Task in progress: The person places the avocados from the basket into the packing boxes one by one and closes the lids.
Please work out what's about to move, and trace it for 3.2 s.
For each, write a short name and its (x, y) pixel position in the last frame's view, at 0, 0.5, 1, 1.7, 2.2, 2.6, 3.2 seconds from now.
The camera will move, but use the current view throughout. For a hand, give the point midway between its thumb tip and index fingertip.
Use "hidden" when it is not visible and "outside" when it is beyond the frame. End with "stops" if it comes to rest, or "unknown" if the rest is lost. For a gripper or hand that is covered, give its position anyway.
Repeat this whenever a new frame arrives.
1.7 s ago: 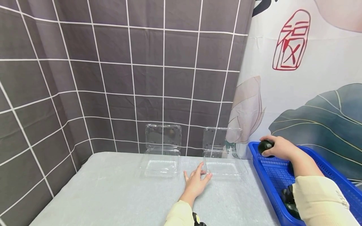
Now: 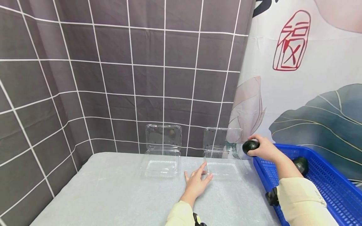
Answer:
dark green avocado: (251, 148) (247, 150) (244, 154) (242, 157) (237, 161) (234, 164) (230, 165)
right hand: (251, 148) (248, 151) (245, 155) (245, 158) (240, 162) (236, 165) (236, 166)

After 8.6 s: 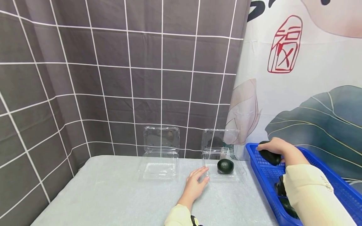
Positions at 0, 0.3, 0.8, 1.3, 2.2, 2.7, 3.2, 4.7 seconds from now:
dark green avocado: hidden (264, 153) (255, 152) (246, 152) (228, 154) (220, 155) (216, 160) (213, 165)

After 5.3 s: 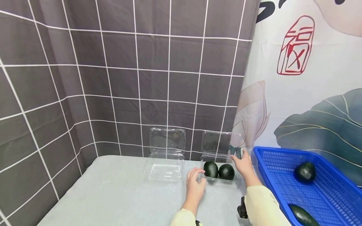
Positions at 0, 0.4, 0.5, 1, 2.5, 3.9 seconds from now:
right hand: (241, 153) (245, 150) (246, 147) (247, 156) (243, 183) (250, 169)

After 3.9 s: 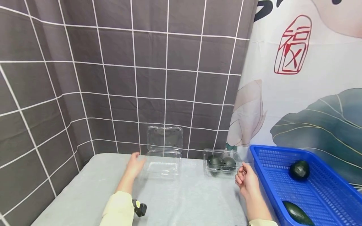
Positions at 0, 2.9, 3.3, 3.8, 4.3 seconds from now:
dark green avocado: (299, 170) (273, 168) (268, 168) (272, 169) (274, 157)
right hand: (246, 168) (280, 164) (273, 163) (273, 165) (276, 151)

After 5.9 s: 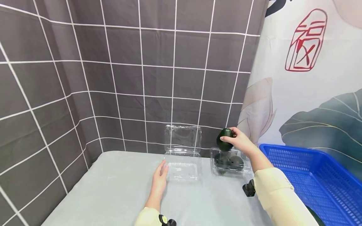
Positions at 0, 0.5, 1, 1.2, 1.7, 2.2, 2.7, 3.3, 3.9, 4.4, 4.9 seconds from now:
dark green avocado: (226, 140) (222, 141) (218, 142) (215, 143) (210, 145) (204, 149) (199, 152) (194, 158) (191, 165) stops
right hand: (226, 136) (225, 135) (221, 136) (218, 137) (212, 138) (206, 142) (200, 146) (194, 152) (192, 159) (192, 159) (218, 139)

